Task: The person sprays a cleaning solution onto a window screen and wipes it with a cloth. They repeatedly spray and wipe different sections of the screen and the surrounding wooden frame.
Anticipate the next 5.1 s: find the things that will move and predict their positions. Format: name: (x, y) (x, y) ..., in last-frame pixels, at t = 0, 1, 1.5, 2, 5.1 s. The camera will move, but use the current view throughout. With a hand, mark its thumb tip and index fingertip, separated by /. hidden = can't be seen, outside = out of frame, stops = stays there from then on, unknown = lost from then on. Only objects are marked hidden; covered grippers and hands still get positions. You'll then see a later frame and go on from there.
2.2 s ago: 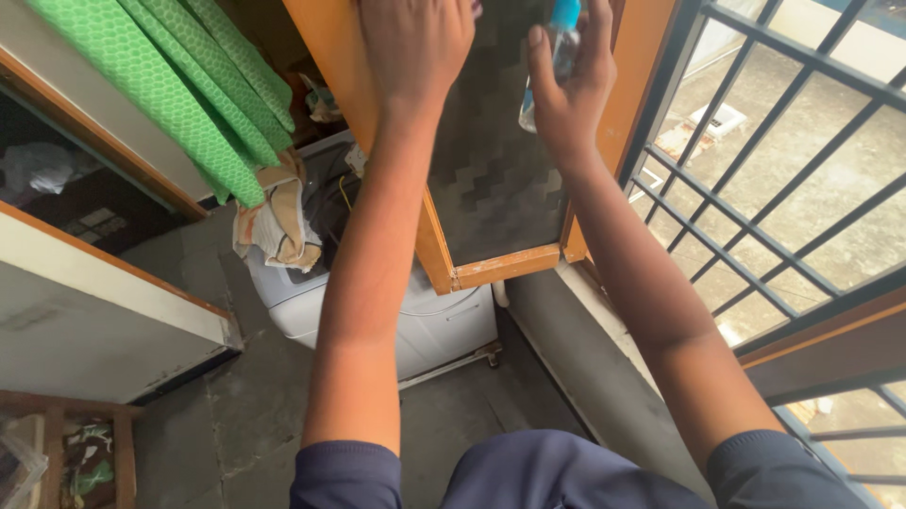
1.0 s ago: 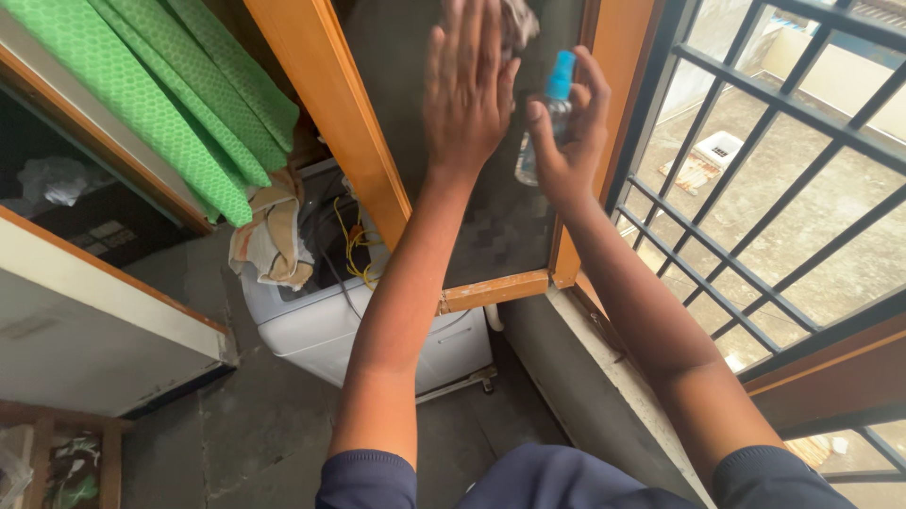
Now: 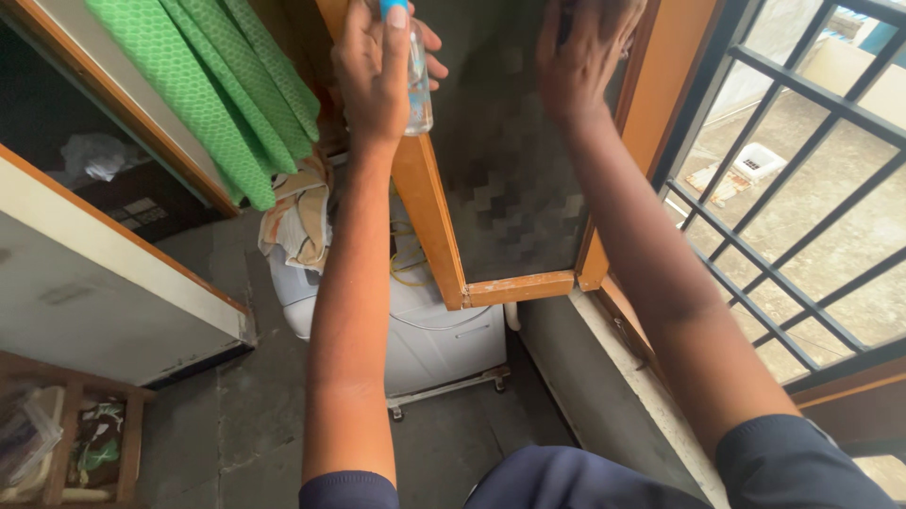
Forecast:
clear spray bottle with blue cap: (411, 71) (408, 72) (412, 80) (410, 81) outside
maroon and white checked cloth: (578, 20) hidden hidden (480, 11) hidden
left hand: (397, 13)/(407, 8) (393, 32)/(411, 32) (395, 40)/(412, 41) (395, 41)/(414, 43) outside
right hand: (557, 1)/outside (520, 19)/outside (498, 41)/outside (498, 68)/(464, 29) (528, 23)/outside

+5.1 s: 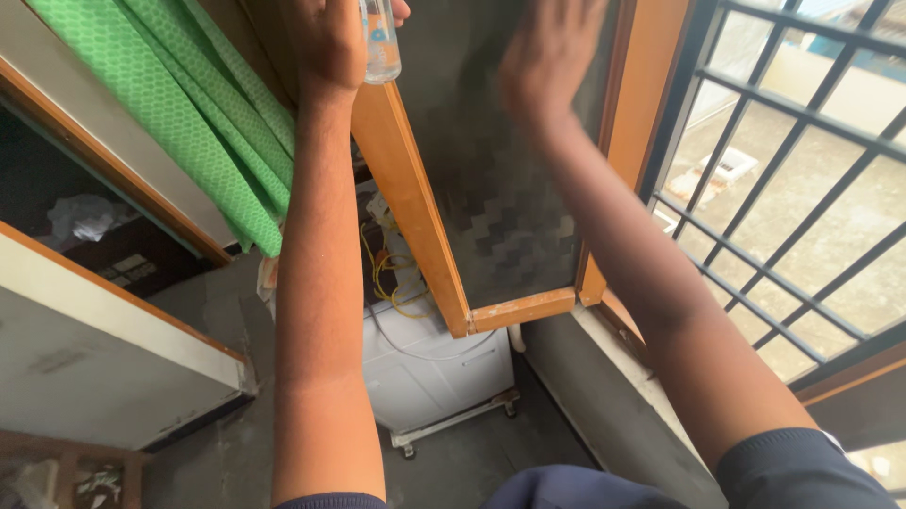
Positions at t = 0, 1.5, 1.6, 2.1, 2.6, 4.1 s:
clear spray bottle with blue cap: (378, 31) (457, 254) (451, 253) (455, 270) (485, 251) (472, 245)
maroon and white checked cloth: hidden (497, 219) (498, 229) (518, 219) (519, 243) (503, 237)
wood-framed window screen panel: (495, 156) (508, 184) stops
left hand: outside/(385, 0) (453, 238)/(461, 234) (449, 239)/(457, 237) (461, 255)/(455, 248) (511, 248)/(497, 245) (490, 245)/(474, 223)
right hand: (516, 52)/(515, 1) (519, 243)/(492, 226) (524, 246)/(496, 231) (531, 235)/(516, 219) (536, 242)/(513, 231) (508, 248)/(503, 233)

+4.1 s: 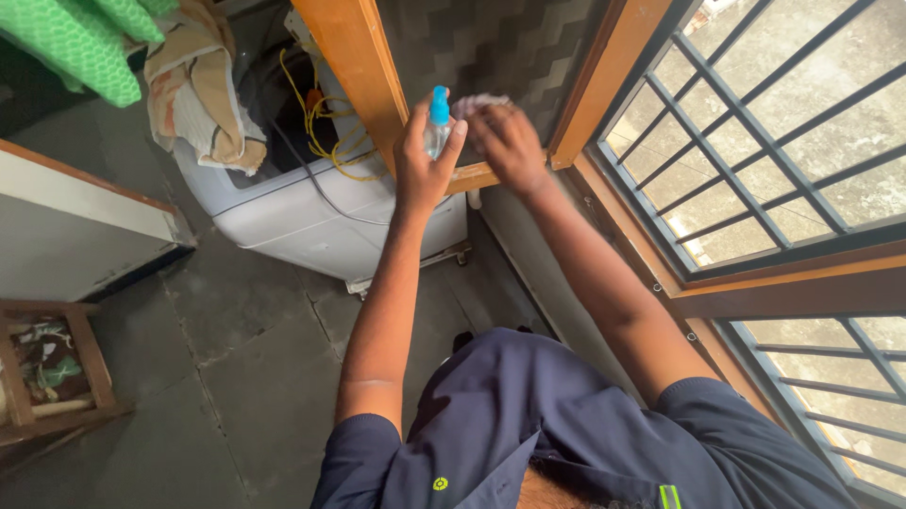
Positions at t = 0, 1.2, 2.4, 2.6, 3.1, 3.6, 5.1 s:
clear spray bottle with blue cap: (439, 124) (468, 150) (507, 145) (497, 152) (458, 167) (430, 173) (389, 140)
maroon and white checked cloth: (478, 113) (546, 113) (543, 160) (545, 160) (535, 165) (497, 161) (427, 43)
wood-framed window screen panel: (484, 59) (484, 59) (480, 71) (485, 74) (483, 78) (490, 82) (481, 74)
left hand: (463, 126)/(443, 94) (474, 136)/(466, 105) (518, 143)/(515, 120) (505, 149)/(502, 129) (461, 162)/(454, 145) (434, 171)/(422, 152) (401, 138)/(375, 114)
right hand: (484, 126)/(479, 109) (527, 130)/(540, 109) (537, 158)/(556, 153) (538, 158)/(556, 155) (530, 159)/(551, 158) (484, 170)/(508, 157) (419, 77)/(414, 54)

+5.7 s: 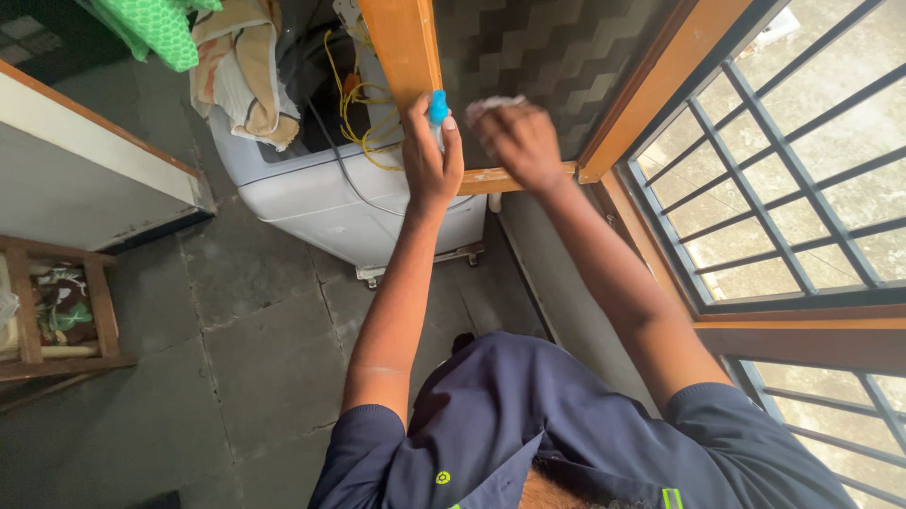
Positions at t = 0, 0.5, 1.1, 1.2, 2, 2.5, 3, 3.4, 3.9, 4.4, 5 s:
clear spray bottle with blue cap: (439, 120) (443, 117) (444, 117) (448, 118) (444, 117) (450, 119) (487, 173) (511, 168) (535, 161) (560, 153) (566, 117)
maroon and white checked cloth: (493, 112) (509, 128) (565, 123) (575, 110) (517, 163) (471, 180) (562, 174) (567, 179) (570, 181) (572, 185) (591, 142)
wood-framed window screen panel: (535, 68) (536, 69) (533, 74) (536, 76) (531, 77) (537, 86) (529, 89) (521, 91) (516, 91) (516, 92) (530, 81)
left hand: (448, 119)/(431, 94) (453, 117)/(439, 91) (454, 117)/(442, 91) (456, 117)/(445, 91) (452, 118)/(443, 91) (459, 121)/(451, 93) (492, 175)/(491, 148) (516, 169)/(515, 146) (547, 165)/(551, 140) (561, 147)/(568, 121) (564, 120)/(571, 90)
right hand: (484, 127)/(477, 107) (507, 143)/(498, 122) (546, 137)/(545, 125) (558, 127)/(561, 112) (508, 177)/(503, 163) (471, 192)/(463, 170) (556, 182)/(569, 159) (565, 178)/(581, 173) (569, 179)/(582, 179) (569, 183)/(582, 182) (577, 138)/(602, 133)

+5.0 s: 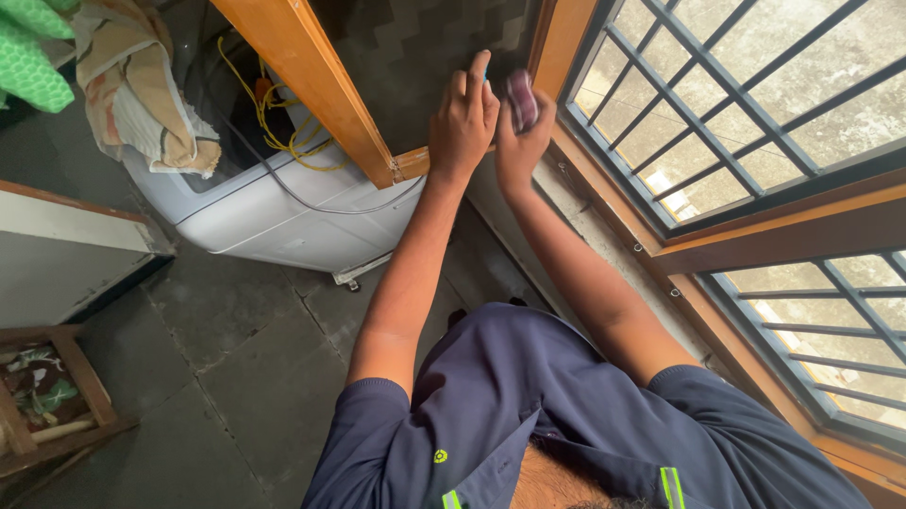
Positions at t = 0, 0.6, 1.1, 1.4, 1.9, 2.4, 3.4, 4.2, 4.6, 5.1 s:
clear spray bottle with blue cap: (486, 82) (438, 86) (405, 105) (389, 108) (385, 110) (349, 123) (345, 123) (347, 123) (368, 143) (387, 165)
maroon and white checked cloth: (521, 102) (503, 104) (506, 62) (495, 56) (421, 122) (408, 104) (479, 52) (392, 131) (403, 149) (473, 137)
wood-framed window screen panel: (428, 59) (428, 59) (428, 59) (426, 55) (423, 61) (405, 67) (400, 70) (402, 80) (410, 86) (431, 87)
left hand: (485, 85)/(483, 52) (451, 81)/(432, 56) (415, 99)/(397, 77) (402, 103)/(383, 82) (397, 108)/(379, 85) (361, 119)/(342, 96) (357, 121)/(337, 99) (360, 121)/(340, 99) (378, 143)/(363, 119) (394, 165)/(387, 141)
right hand: (506, 100)/(531, 90) (493, 103)/(512, 83) (496, 76)/(500, 55) (491, 74)/(494, 54) (427, 132)/(413, 119) (409, 114)/(401, 96) (474, 84)/(482, 47) (384, 146)/(376, 126) (402, 171)/(389, 154) (460, 153)/(461, 133)

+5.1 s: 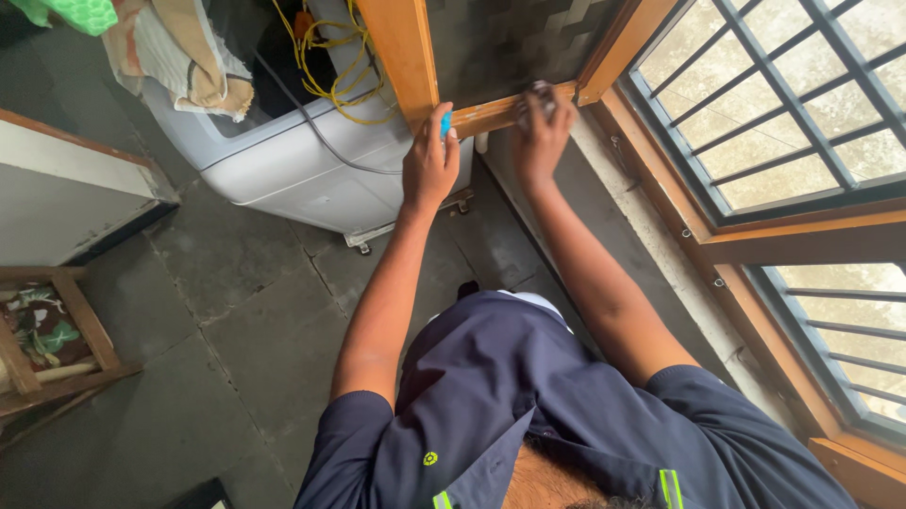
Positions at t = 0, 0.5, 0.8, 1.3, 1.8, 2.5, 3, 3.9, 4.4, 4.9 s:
clear spray bottle with blue cap: (444, 129) (480, 98) (493, 92) (503, 87) (413, 96) (408, 99) (419, 106) (445, 89) (461, 94) (441, 51)
maroon and white checked cloth: (535, 102) (542, 97) (551, 98) (543, 93) (454, 114) (449, 102) (478, 79) (479, 95) (510, 39) (560, 53)
wood-framed window screen panel: (517, 42) (503, 41) (506, 38) (506, 38) (496, 35) (495, 29) (508, 21) (533, 4) outside outside
left hand: (452, 130)/(446, 102) (484, 103)/(482, 77) (496, 99)/(496, 71) (506, 94)/(509, 63) (423, 92)/(413, 61) (418, 95)/(407, 65) (431, 99)/(417, 69) (455, 83)/(437, 50) (473, 84)/(459, 51) (457, 43)/(437, 6)
right hand: (518, 119)/(523, 96) (527, 111)/(534, 86) (529, 116)/(547, 84) (536, 104)/(560, 78) (453, 130)/(453, 105) (458, 122)/(447, 105) (477, 106)/(485, 89) (488, 110)/(470, 99) (517, 76)/(522, 23) (545, 86)/(567, 32)

